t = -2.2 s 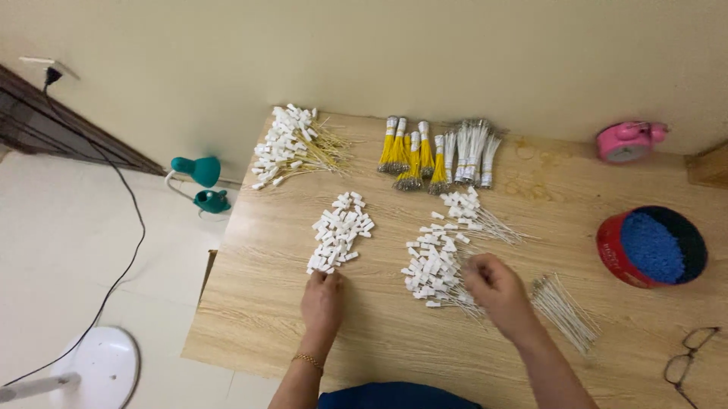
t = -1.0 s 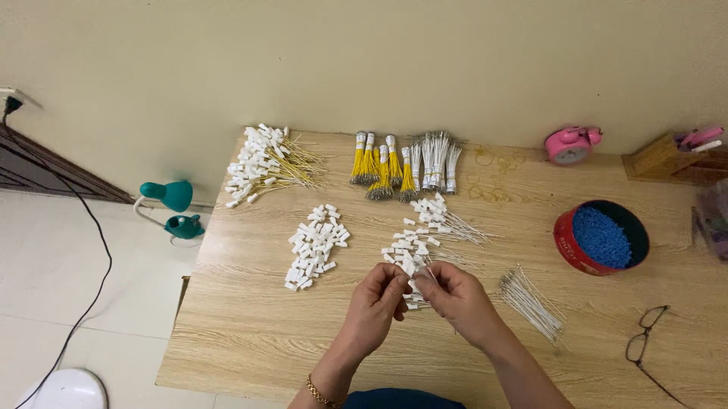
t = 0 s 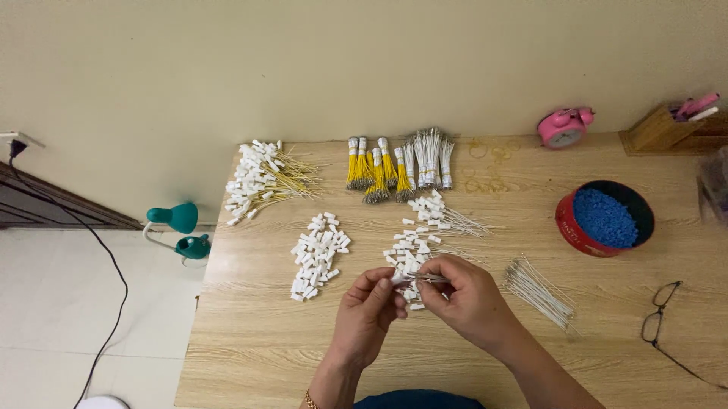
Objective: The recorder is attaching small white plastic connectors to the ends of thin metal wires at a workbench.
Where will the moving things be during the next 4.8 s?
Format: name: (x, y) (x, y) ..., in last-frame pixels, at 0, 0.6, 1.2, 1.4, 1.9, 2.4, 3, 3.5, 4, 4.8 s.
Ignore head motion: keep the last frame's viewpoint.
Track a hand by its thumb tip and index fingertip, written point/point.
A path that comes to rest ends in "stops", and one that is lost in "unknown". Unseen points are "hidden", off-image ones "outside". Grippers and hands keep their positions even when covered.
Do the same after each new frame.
small white plastic connector: (398, 279) (400, 283) (403, 287) (405, 288) (404, 295) hidden hidden hidden hidden hidden
small bunch of thin white wires: (430, 278) (433, 284) (430, 284) (426, 285) (421, 296) (431, 253) (433, 274) stops
left hand: (384, 282)/(393, 274) (392, 290)/(398, 276) (396, 291)/(402, 282) (396, 291)/(401, 283) (396, 294)/(399, 287) (329, 285)/(329, 281) (399, 272)/(403, 265) (399, 278)/(402, 274) (394, 279)/(396, 270) (397, 283)/(399, 274)
right hand: (420, 289)/(422, 280) (423, 295)/(425, 281) (423, 296)/(421, 286) (420, 295)/(423, 291) (414, 301)/(419, 301) (431, 263)/(427, 246) (417, 280)/(419, 281) (416, 280)/(413, 281) (417, 281)/(418, 282) (418, 281)/(424, 286)

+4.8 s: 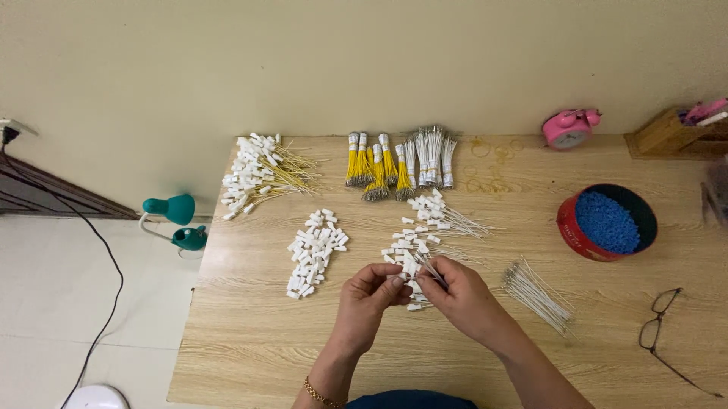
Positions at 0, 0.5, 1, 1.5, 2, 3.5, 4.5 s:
small bunch of thin white wires: (433, 274) (430, 287) (434, 275) (439, 258) (435, 272) (431, 274) (436, 263)
left hand: (398, 280)/(401, 271) (409, 285)/(411, 283) (350, 269)/(352, 258) (339, 261)/(340, 257) (385, 260)/(393, 248) (399, 271)/(402, 263) (327, 260)/(326, 257)
right hand: (419, 278)/(425, 283) (417, 289)/(424, 293) (433, 290)/(434, 286) (435, 265)/(431, 256) (422, 277)/(423, 279) (420, 282)/(426, 278) (437, 271)/(435, 261)

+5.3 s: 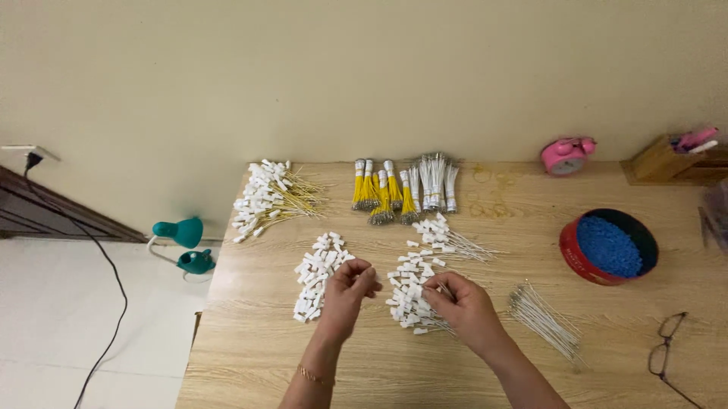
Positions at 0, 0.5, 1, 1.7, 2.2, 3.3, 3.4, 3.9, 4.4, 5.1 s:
small white plastic connector: hidden (399, 280) (402, 284) (406, 285) (405, 283) (409, 298) hidden hidden hidden hidden
left hand: (372, 271)/(372, 272) (388, 282)/(395, 271) (391, 286)/(392, 280) (397, 285)/(402, 277) (395, 282)/(400, 274) (374, 275)/(371, 267) (354, 270)/(349, 257) (360, 264)/(360, 258) (403, 289)/(408, 287) (403, 293)/(407, 274)

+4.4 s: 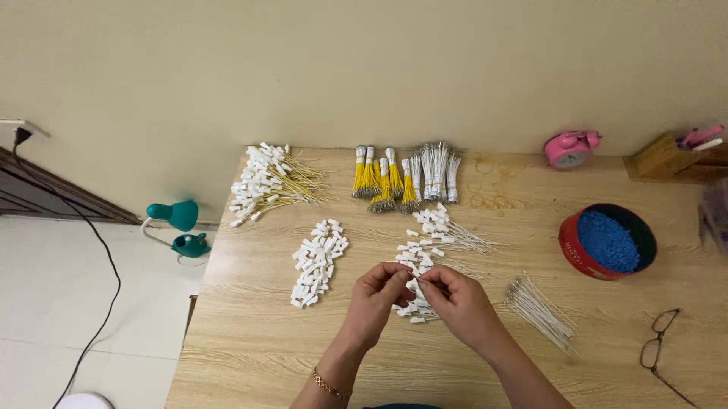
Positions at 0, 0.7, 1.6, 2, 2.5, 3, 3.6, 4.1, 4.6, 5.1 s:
left hand: (404, 274)/(409, 273) (404, 279)/(409, 260) (395, 273)/(395, 264) (398, 275)/(397, 267) (410, 283)/(404, 276) (351, 265)/(339, 242) (370, 284)/(366, 284) (386, 269)/(394, 252) (391, 271)/(396, 258) (399, 274)/(402, 264)
right hand: (423, 287)/(423, 286) (430, 281)/(427, 280) (426, 288)/(432, 284) (428, 286)/(431, 280) (424, 289)/(432, 282) (428, 293)/(429, 288) (424, 285)/(426, 269) (419, 291)/(416, 279) (424, 287)/(428, 280) (427, 282)/(430, 276)

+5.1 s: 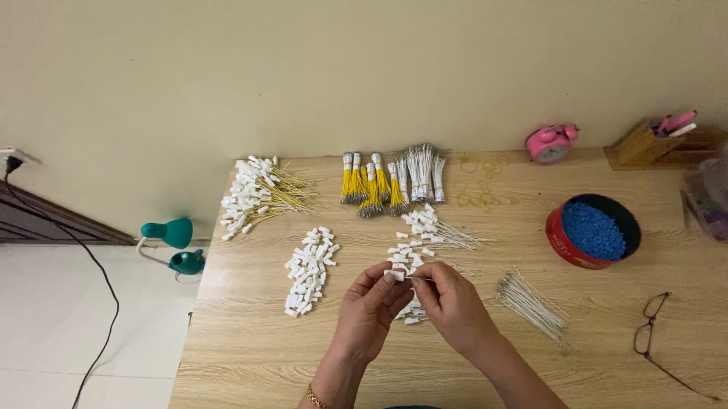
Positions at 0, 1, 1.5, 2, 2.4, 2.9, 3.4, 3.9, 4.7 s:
small white plastic connector: hidden hidden hidden (373, 285) (386, 289) (395, 292) (401, 280) (400, 283) (406, 289)
small bunch of thin white wires: hidden hidden (521, 299) (567, 271) (569, 250) (521, 257) (440, 277) (438, 283) (435, 290)
left hand: (387, 276)/(390, 266) (327, 276)/(327, 272) (351, 269)/(348, 264) (371, 292)/(372, 286) (381, 292)/(383, 283) (398, 299)/(395, 287) (394, 281)/(395, 266) (389, 284)/(396, 275) (395, 290)/(401, 283)
right hand: (415, 283)/(418, 277) (452, 283)/(453, 279) (521, 301)/(529, 297) (568, 267)/(570, 270) (570, 254)/(568, 247) (510, 251)/(501, 255) (432, 283)/(427, 277) (426, 288)/(428, 285) (421, 296)/(426, 298)

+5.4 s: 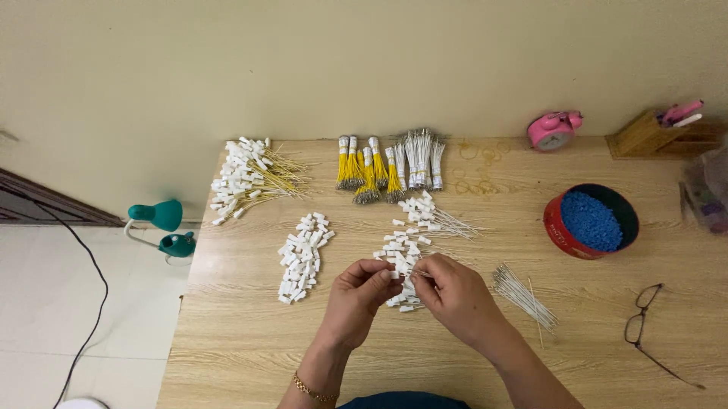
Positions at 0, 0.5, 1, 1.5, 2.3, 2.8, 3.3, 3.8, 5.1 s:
small white plastic connector: hidden hidden hidden hidden (355, 240) (383, 264) (388, 268) (393, 274) (402, 279)
small bunch of thin white wires: (423, 273) (421, 275) (415, 284) (404, 277) (416, 262) (426, 269) (418, 274) (419, 282) (426, 283)
left hand: (384, 273)/(387, 268) (380, 272)/(382, 265) (387, 278)/(390, 271) (375, 261)/(369, 252) (350, 246)/(350, 240) (380, 267)/(388, 256) (385, 277)/(390, 262) (390, 280)/(394, 264) (388, 276)/(384, 256)
right hand: (413, 281)/(418, 279) (414, 284)/(420, 275) (411, 289)/(415, 278) (402, 280)/(404, 282) (405, 267)/(404, 262) (408, 274)/(407, 267) (409, 279)/(411, 271) (409, 285)/(410, 272) (417, 286)/(416, 281)

